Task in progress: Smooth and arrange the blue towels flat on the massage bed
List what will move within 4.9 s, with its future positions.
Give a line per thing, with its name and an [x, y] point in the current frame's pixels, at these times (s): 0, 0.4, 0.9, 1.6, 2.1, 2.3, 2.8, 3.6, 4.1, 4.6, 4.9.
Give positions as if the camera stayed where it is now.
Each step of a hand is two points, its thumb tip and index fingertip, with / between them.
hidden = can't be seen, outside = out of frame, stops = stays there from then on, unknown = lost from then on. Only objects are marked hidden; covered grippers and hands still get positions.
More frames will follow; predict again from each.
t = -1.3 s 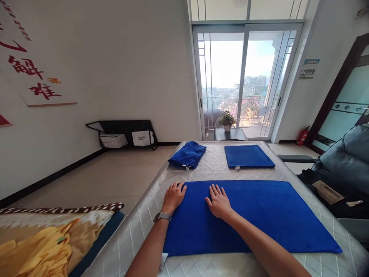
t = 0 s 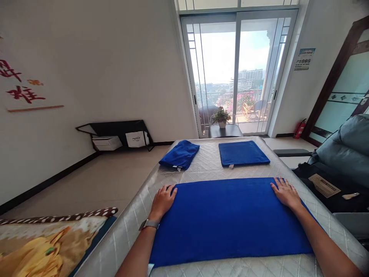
large blue towel: [227, 215] [228, 215] [236, 214] [238, 214] [228, 216] [228, 216] [229, 214] [237, 214] [231, 214] stops
right hand: [272, 185]/[275, 178] [272, 185]/[275, 178] [261, 184]/[261, 179] [202, 200]/[205, 187] [264, 188]/[264, 179] [273, 186]/[273, 179] [273, 186]/[272, 180] [208, 197]/[211, 185] [271, 185]/[272, 178] [275, 185]/[276, 178] [250, 195]/[252, 185]

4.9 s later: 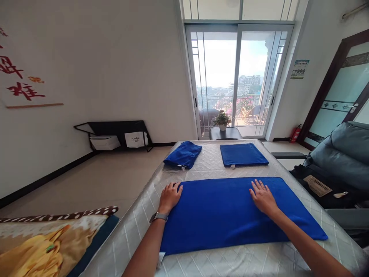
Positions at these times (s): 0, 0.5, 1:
right hand: [251, 191]/[252, 183] [229, 218]/[230, 201] [289, 211]/[290, 199]

